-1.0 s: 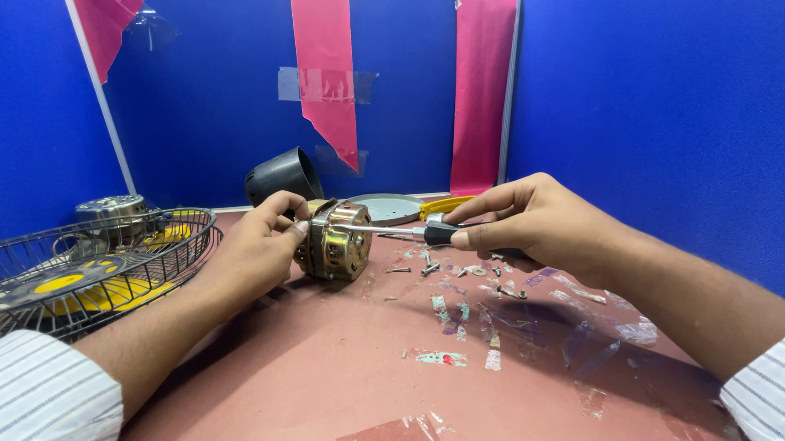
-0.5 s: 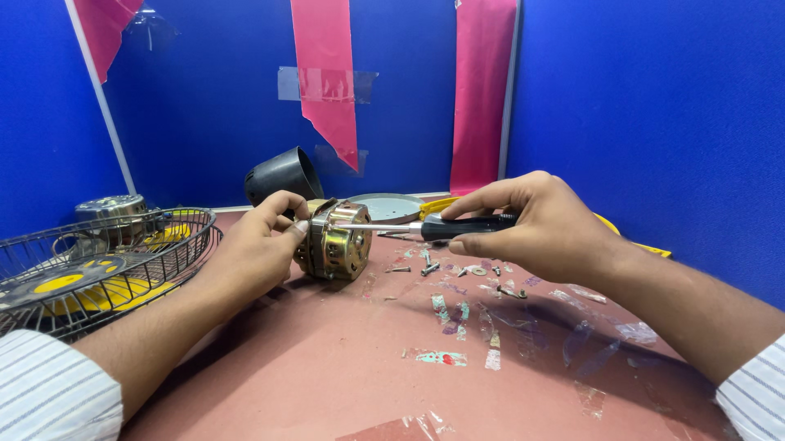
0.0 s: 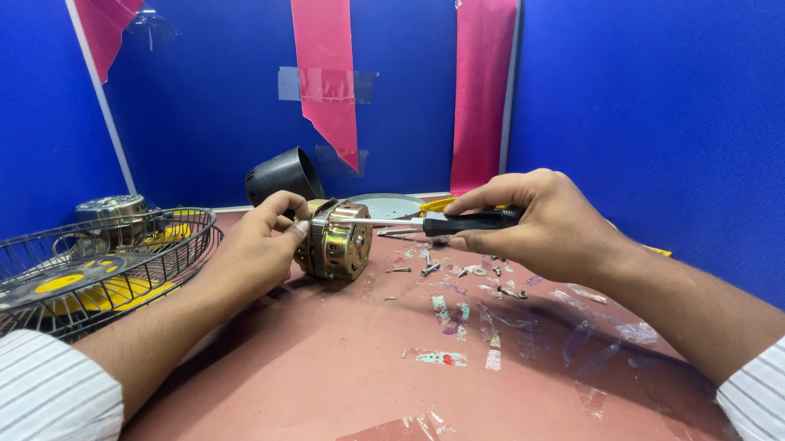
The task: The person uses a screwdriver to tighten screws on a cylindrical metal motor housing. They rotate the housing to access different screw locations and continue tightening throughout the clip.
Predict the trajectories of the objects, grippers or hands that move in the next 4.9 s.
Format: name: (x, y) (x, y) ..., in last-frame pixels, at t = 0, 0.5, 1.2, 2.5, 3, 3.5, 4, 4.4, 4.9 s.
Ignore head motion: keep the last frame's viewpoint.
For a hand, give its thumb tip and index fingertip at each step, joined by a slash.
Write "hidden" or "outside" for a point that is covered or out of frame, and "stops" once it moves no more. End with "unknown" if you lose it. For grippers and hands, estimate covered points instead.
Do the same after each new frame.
right hand: (453, 243)/(448, 216) (451, 247)/(447, 216) (451, 248)/(447, 216) (452, 246)/(448, 215) (453, 235)/(447, 215) (452, 251)/(434, 210) (449, 254)/(437, 218) (470, 248)/(441, 219) (455, 252)/(430, 216)

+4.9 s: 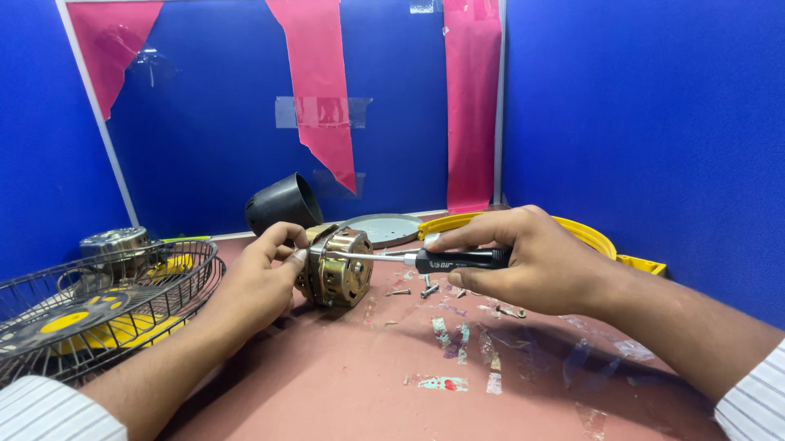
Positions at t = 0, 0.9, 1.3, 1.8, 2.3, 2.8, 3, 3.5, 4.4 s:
right hand: (453, 279)/(427, 245) (460, 282)/(431, 245) (448, 276)/(435, 255) (447, 282)/(423, 245) (445, 267)/(437, 261) (449, 265)/(438, 257) (444, 267)/(433, 258) (446, 285)/(425, 249) (461, 248)/(448, 258)

